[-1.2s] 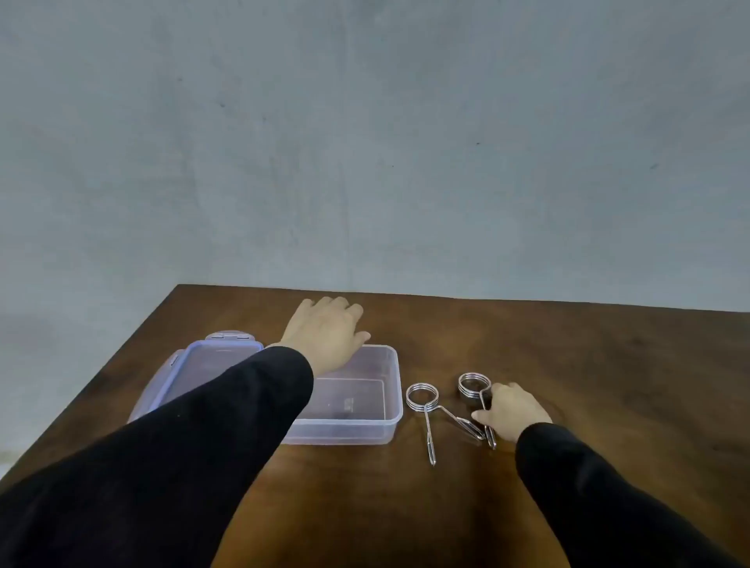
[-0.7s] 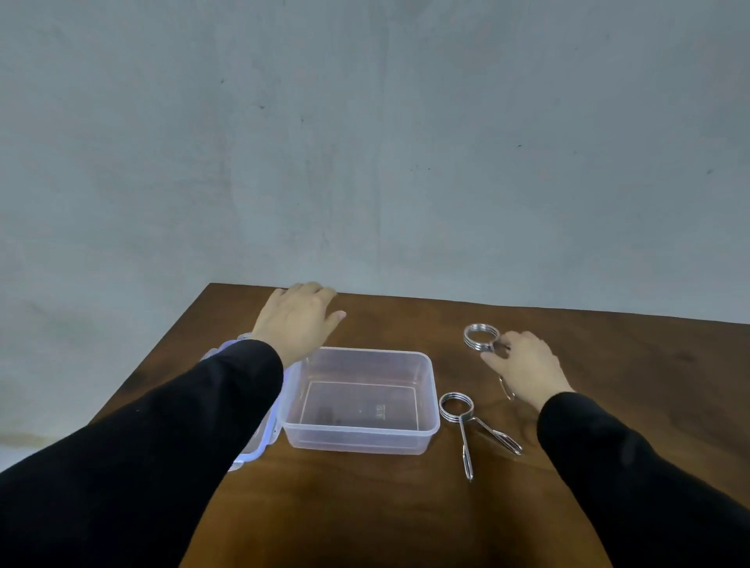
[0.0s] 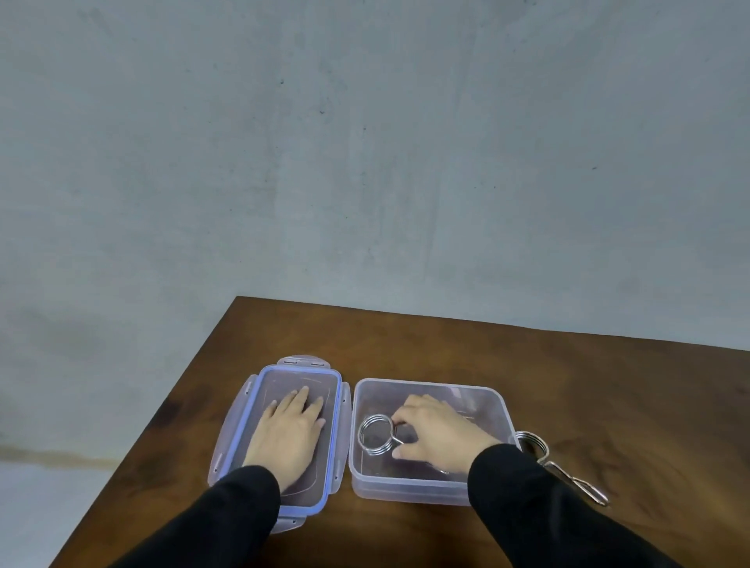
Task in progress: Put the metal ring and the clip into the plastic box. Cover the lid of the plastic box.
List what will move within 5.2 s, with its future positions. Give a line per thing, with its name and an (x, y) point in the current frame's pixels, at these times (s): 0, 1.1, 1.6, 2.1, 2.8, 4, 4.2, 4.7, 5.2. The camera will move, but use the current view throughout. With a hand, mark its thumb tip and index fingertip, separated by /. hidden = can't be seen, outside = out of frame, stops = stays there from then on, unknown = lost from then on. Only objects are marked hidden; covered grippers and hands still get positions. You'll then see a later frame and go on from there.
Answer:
metal spring clip with coiled ring: (545, 461) (541, 464) (552, 416) (398, 430) (390, 446) (403, 440) stops
clear plastic lid with blue rim: (284, 438) (284, 438) (284, 438) (284, 438) (284, 438) (282, 442) (278, 437) (336, 311) (434, 413)
left hand: (319, 412)/(321, 389) (321, 415)/(323, 395) (322, 419)/(323, 399) (322, 418)/(324, 399) (322, 417)/(322, 398) (283, 545)/(285, 529) (277, 521)/(281, 520) (216, 316)/(224, 311) (345, 377)/(332, 409)
right hand: (391, 447)/(390, 421) (524, 455)/(549, 455) (537, 416)/(555, 419) (390, 446)/(394, 420) (381, 467)/(383, 433) (342, 456)/(339, 455) (339, 462)/(337, 447) (437, 357)/(469, 321) (525, 399)/(535, 436)

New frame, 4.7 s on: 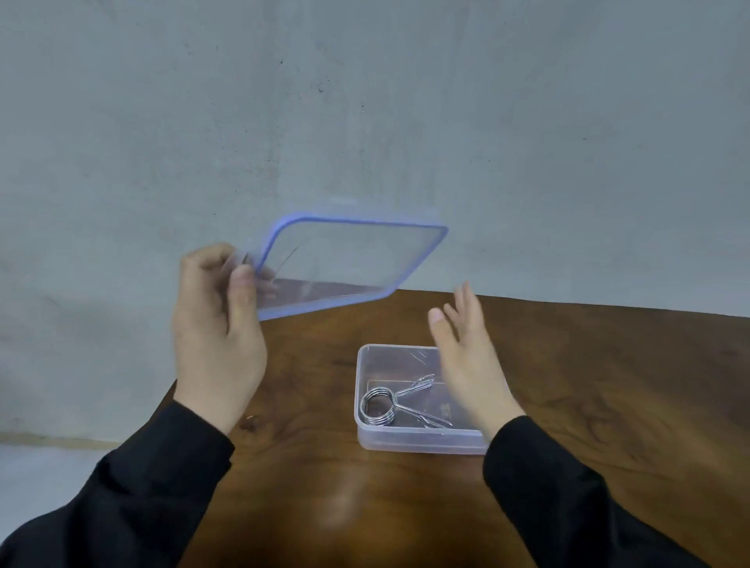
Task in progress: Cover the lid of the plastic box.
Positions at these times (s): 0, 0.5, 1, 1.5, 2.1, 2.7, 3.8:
clear plastic lid with blue rim: (342, 261) (433, 369) (433, 387) (434, 392) (435, 390) (430, 391) (427, 394)
left hand: (237, 264)/(245, 256) (351, 337)/(340, 366) (353, 359)/(346, 385) (359, 361)/(343, 350) (373, 379)/(368, 356) (426, 447)/(410, 401) (409, 445)/(401, 394)
right hand: (435, 311)/(464, 281) (519, 354)/(528, 386) (512, 370)/(515, 392) (516, 377)/(515, 371) (504, 388)/(491, 373) (437, 361)/(434, 337) (432, 356)/(431, 339)

